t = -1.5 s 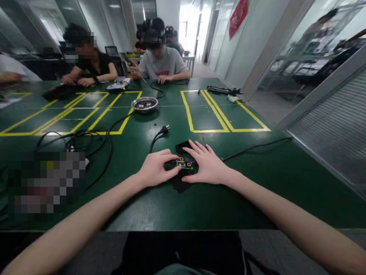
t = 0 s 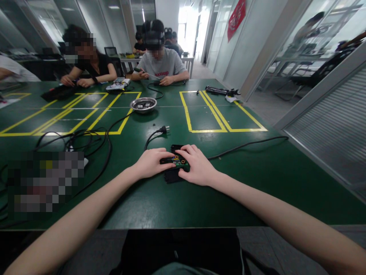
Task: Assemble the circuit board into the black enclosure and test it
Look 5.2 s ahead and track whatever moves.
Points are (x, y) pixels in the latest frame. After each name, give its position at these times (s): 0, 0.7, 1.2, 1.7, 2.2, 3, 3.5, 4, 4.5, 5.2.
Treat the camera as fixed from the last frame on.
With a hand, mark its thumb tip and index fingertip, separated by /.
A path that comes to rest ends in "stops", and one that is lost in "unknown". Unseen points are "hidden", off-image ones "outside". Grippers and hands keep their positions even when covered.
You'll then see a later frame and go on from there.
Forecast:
green circuit board with power cords: (180, 162) (180, 160) (180, 159) (182, 163) (182, 170) (181, 171) (182, 172) (182, 172) (182, 172) (182, 168)
black enclosure base with label: (173, 176) (178, 173) (182, 175) stops
left hand: (174, 165)/(174, 158) (174, 163)/(174, 157) (169, 161)/(169, 161) (166, 154)/(154, 162) (168, 161)/(153, 167) (166, 160)/(153, 166) (167, 163)/(154, 168) (169, 165)/(160, 174) (168, 164)/(160, 173) (167, 159)/(160, 169)
right hand: (179, 170)/(174, 154) (185, 168)/(175, 153) (198, 160)/(197, 160) (200, 161)/(199, 163) (199, 165)/(200, 169) (197, 166)/(200, 170) (196, 169)/(201, 172) (196, 169)/(199, 172) (192, 159)/(192, 162) (192, 155)/(189, 153)

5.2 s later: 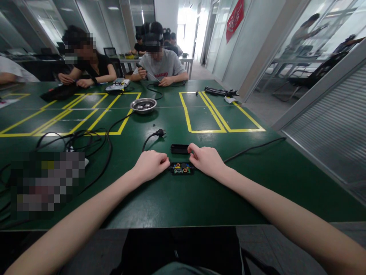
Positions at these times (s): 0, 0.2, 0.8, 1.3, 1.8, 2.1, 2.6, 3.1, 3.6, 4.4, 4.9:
black enclosure lid: (181, 149) (180, 149) (183, 156) (182, 159) (183, 160) (182, 160) (182, 165) stops
left hand: (167, 159)/(160, 169) (168, 157)/(167, 158) (177, 178)/(175, 162) (177, 177)/(177, 154) (177, 177)/(179, 159) (177, 177)/(179, 160) (178, 176)/(179, 165) (179, 173)/(176, 169) (176, 171)/(179, 163) (178, 170)/(176, 165) (181, 171)/(180, 163)
right hand: (192, 155)/(189, 153) (191, 151)/(188, 147) (191, 161)/(184, 152) (189, 161)/(186, 158) (190, 165)/(193, 162) (189, 165)/(192, 162) (191, 172)/(194, 166) (194, 178)/(190, 166) (191, 168)/(184, 162) (182, 170)/(181, 163) (182, 171)/(181, 163)

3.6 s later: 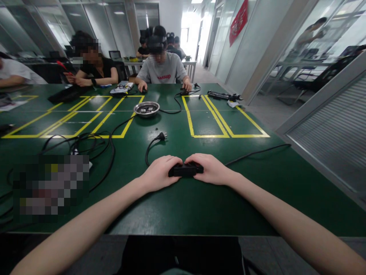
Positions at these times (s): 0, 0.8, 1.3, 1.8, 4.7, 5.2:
black enclosure base with label: (185, 174) (184, 173) (184, 173) (180, 168) (216, 142) (216, 142)
black enclosure lid: (185, 169) (184, 168) (184, 169) (179, 165) hidden (254, 131)
right hand: (194, 173)/(186, 167) (185, 175)/(184, 168) (184, 176)/(183, 168) (187, 170)/(179, 164) unknown

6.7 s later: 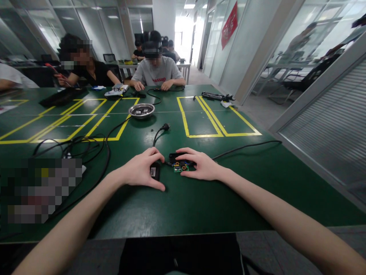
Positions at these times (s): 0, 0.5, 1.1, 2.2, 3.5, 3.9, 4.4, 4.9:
black enclosure base with label: (155, 172) (162, 157) (176, 177) (175, 174) (177, 172) stops
left hand: (165, 190)/(165, 165) (157, 149)/(170, 147) (177, 171)/(174, 170) (169, 160)/(168, 164) (165, 165)/(166, 166) (164, 172)/(165, 173) (165, 166)/(164, 168) (164, 168)/(166, 169)
right hand: (182, 174)/(175, 161) (184, 166)/(178, 159) (189, 169)/(178, 163) (185, 174)/(183, 175) (193, 163)/(193, 165) (193, 169)/(194, 170) (189, 161)/(189, 165) (187, 159)/(189, 164)

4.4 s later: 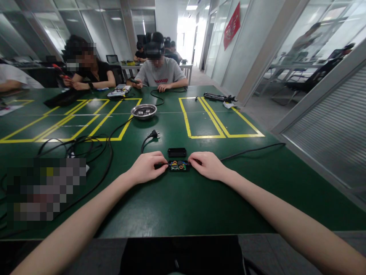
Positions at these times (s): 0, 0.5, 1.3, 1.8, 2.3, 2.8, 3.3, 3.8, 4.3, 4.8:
black enclosure lid: (177, 152) (177, 152) (177, 152) (177, 154) (177, 154) (177, 155) (177, 155) (178, 155) (179, 162) (180, 164)
left hand: (166, 166)/(166, 168) (166, 169)/(167, 169) (170, 172)/(169, 168) (171, 173)/(175, 159) (171, 172)/(173, 161) (171, 171)/(173, 147) (172, 171)/(174, 151) (171, 171)/(174, 151) (172, 171)/(172, 163) (171, 172)/(174, 163)
right hand: (191, 161)/(190, 166) (189, 160)/(190, 165) (186, 161)/(189, 162) (186, 160)/(181, 160) (185, 160)/(183, 160) (184, 160)/(180, 150) (185, 160)/(182, 151) (186, 159)/(183, 152) (187, 165)/(183, 160) (187, 172)/(180, 164)

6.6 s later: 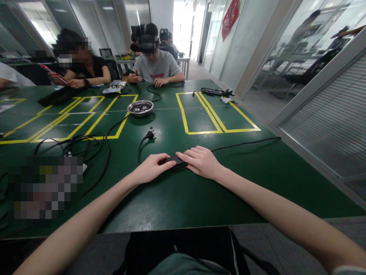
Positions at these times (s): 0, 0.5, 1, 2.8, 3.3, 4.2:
black enclosure base with label: (177, 166) (176, 169) (175, 166) hidden (236, 132) (240, 130)
black enclosure lid: (177, 161) (176, 164) (175, 161) hidden (243, 125) (248, 127)
left hand: (176, 163)/(173, 166) (176, 171)/(171, 164) (175, 169)/(173, 161) stops
right hand: (183, 163)/(176, 156) (181, 172)/(179, 164) (180, 167)/(179, 160) unknown

